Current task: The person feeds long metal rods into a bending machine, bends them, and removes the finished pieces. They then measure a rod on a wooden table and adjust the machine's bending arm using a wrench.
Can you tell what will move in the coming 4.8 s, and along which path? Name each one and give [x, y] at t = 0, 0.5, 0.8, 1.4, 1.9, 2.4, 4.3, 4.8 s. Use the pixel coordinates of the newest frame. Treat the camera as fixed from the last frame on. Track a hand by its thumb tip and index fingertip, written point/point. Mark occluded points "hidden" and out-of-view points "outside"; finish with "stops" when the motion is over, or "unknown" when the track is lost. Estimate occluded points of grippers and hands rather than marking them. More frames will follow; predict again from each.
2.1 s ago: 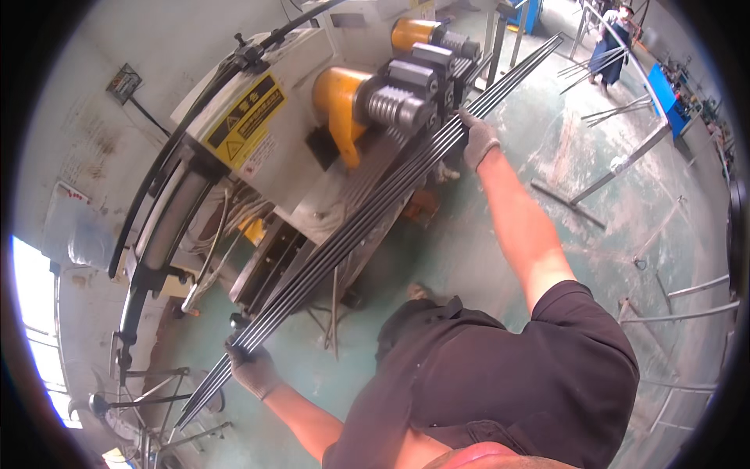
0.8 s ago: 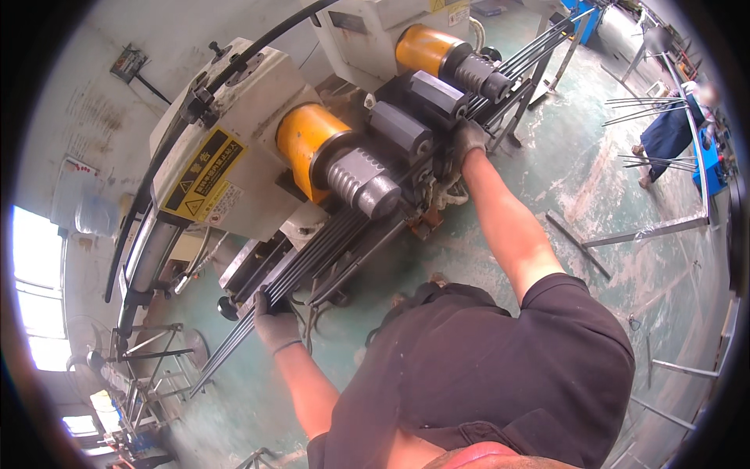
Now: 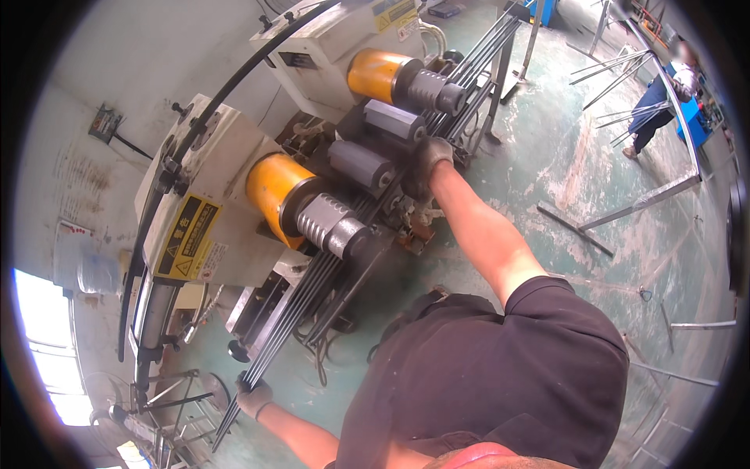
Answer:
bundle of dark metal rods: [373, 205] [387, 192] [390, 189] [387, 194] [387, 199] [376, 218] [391, 196] [391, 196]
left hand: [235, 379]/[235, 375] [231, 387]/[231, 379] [249, 364]/[248, 359] [266, 334]/[267, 326] [268, 345]/[261, 335] [263, 342]/[266, 323] [313, 380]/[316, 367] [293, 348]/[300, 337]
right hand: [409, 165]/[415, 158] [410, 132]/[407, 137] [416, 132]/[413, 139] [416, 131]/[409, 138] [418, 131]/[414, 140] [437, 127]/[432, 130] [468, 241]/[478, 247] [482, 235]/[489, 243]

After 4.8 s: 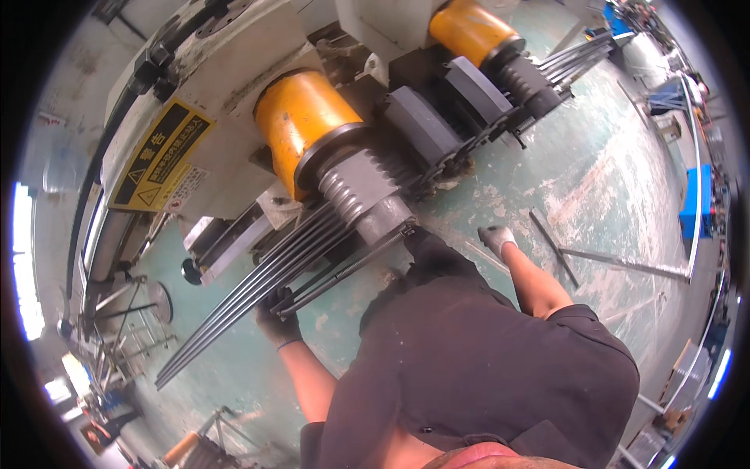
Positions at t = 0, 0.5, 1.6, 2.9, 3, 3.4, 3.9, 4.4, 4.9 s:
bundle of dark metal rods: [422, 178] [422, 178] [452, 150] [436, 147] [437, 145] [440, 145] [438, 143] [449, 149] [428, 145]
left hand: [256, 295]/[266, 284] [207, 324]/[212, 302] [103, 293]/[86, 292] unknown
right hand: [481, 228]/[485, 237] [547, 170]/[547, 172] [569, 11]/outside unknown

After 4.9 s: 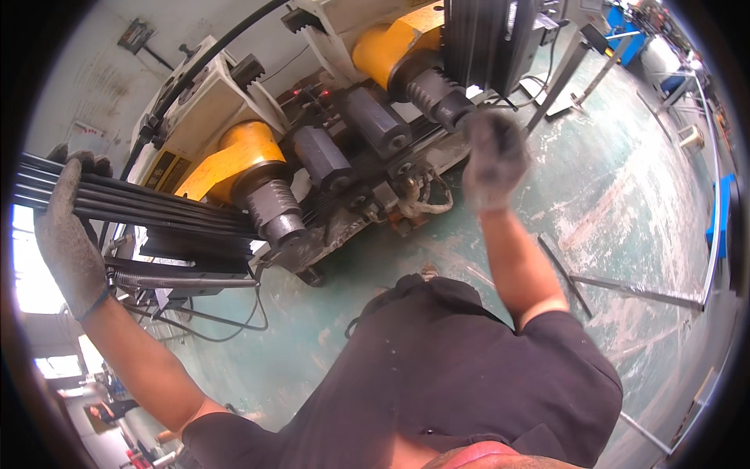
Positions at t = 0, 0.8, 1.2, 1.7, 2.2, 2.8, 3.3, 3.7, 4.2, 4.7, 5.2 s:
bundle of dark metal rods: [363, 170] [359, 180] [515, 257] [687, 354] hidden [612, 324] stops
left hand: [75, 165]/[84, 153] [63, 198]/[76, 188] [194, 324]/[212, 306] [498, 332]/[504, 330] [564, 317]/[557, 308] [498, 376]/[489, 371] [415, 451]/[412, 446] [384, 458]/[381, 454] outside outside outside
right hand: [477, 127]/[484, 116] [409, 132]/[404, 135] [574, 230]/[559, 238] [703, 315]/[700, 321] [705, 265]/[705, 259] [578, 316]/[581, 312] [494, 311]/[495, 306] [440, 353]/[442, 348] [257, 414]/[256, 407] [246, 432]/[244, 424] [223, 442]/[216, 432]

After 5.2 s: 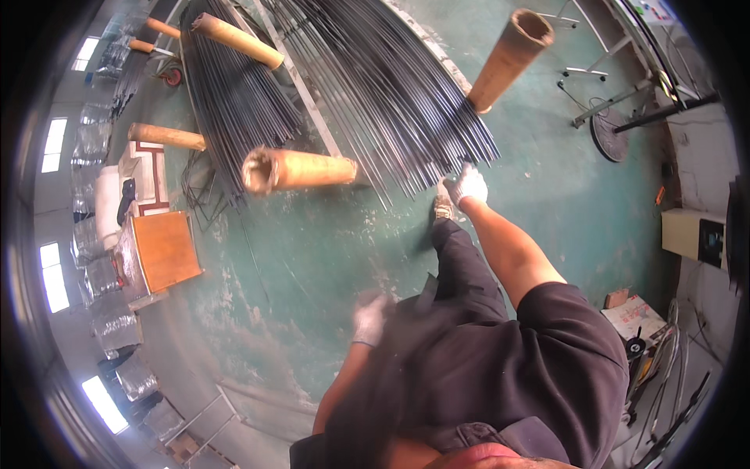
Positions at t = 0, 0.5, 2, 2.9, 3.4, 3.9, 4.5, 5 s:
bundle of dark metal rods: hidden [391, 83] [395, 79] [442, 244] [508, 387] [551, 459] outside outside
left hand: [382, 294]/[380, 290] [369, 256]/[366, 254] [383, 222]/[381, 216] [446, 199]/[446, 208] [577, 365]/[584, 360] [596, 465]/[597, 462] [622, 450]/[621, 450] [623, 433]/[623, 432]
right hand: [446, 182]/[467, 168] [440, 153]/[445, 149] [438, 151]/[447, 153] [483, 423]/[488, 428] [491, 450]/[493, 452] outside outside outside

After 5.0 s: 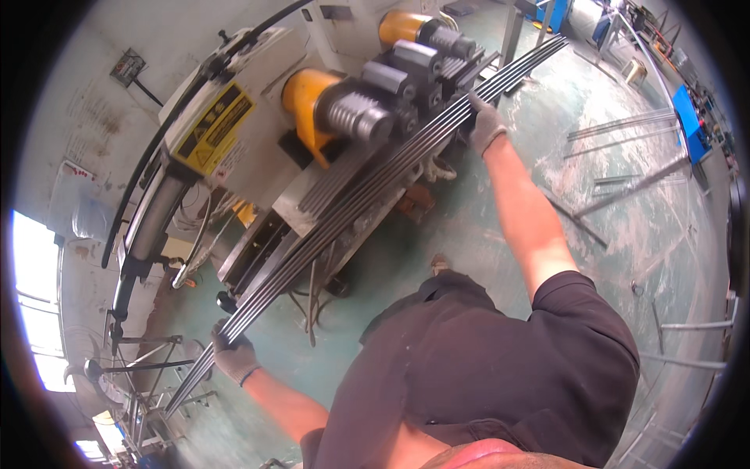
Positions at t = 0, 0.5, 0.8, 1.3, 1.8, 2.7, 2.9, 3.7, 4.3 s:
bundle of dark metal rods: [393, 170] [392, 148] [388, 152] [387, 160] [394, 154] [378, 144] [370, 150] [411, 132] [429, 174]
left hand: [209, 334]/[212, 325] [236, 295]/[239, 283] [251, 268]/[255, 257] [241, 280]/[244, 267] [249, 284]/[249, 271] [205, 360]/[206, 350] [200, 377]/[198, 370] [205, 396]/[208, 380] [341, 280]/[337, 277]
right hand: [471, 94]/[458, 95] [444, 76]/[434, 78] [436, 79]/[427, 87] [436, 78]/[433, 94] [480, 121]/[471, 125] [458, 224]/[460, 230] [454, 238]/[457, 244] [437, 232]/[442, 237] [472, 184]/[477, 190]

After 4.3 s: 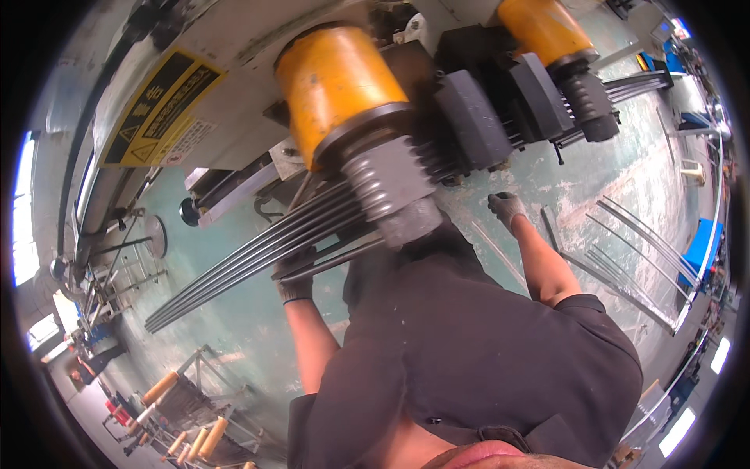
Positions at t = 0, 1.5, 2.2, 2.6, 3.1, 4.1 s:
bundle of dark metal rods: [451, 158] [459, 106] [465, 120] [460, 125] [471, 134] [457, 122]
left hand: [308, 249]/[305, 242] [152, 284]/[162, 259] unknown
right hand: [489, 198]/[489, 204] [599, 66]/[613, 54] unknown

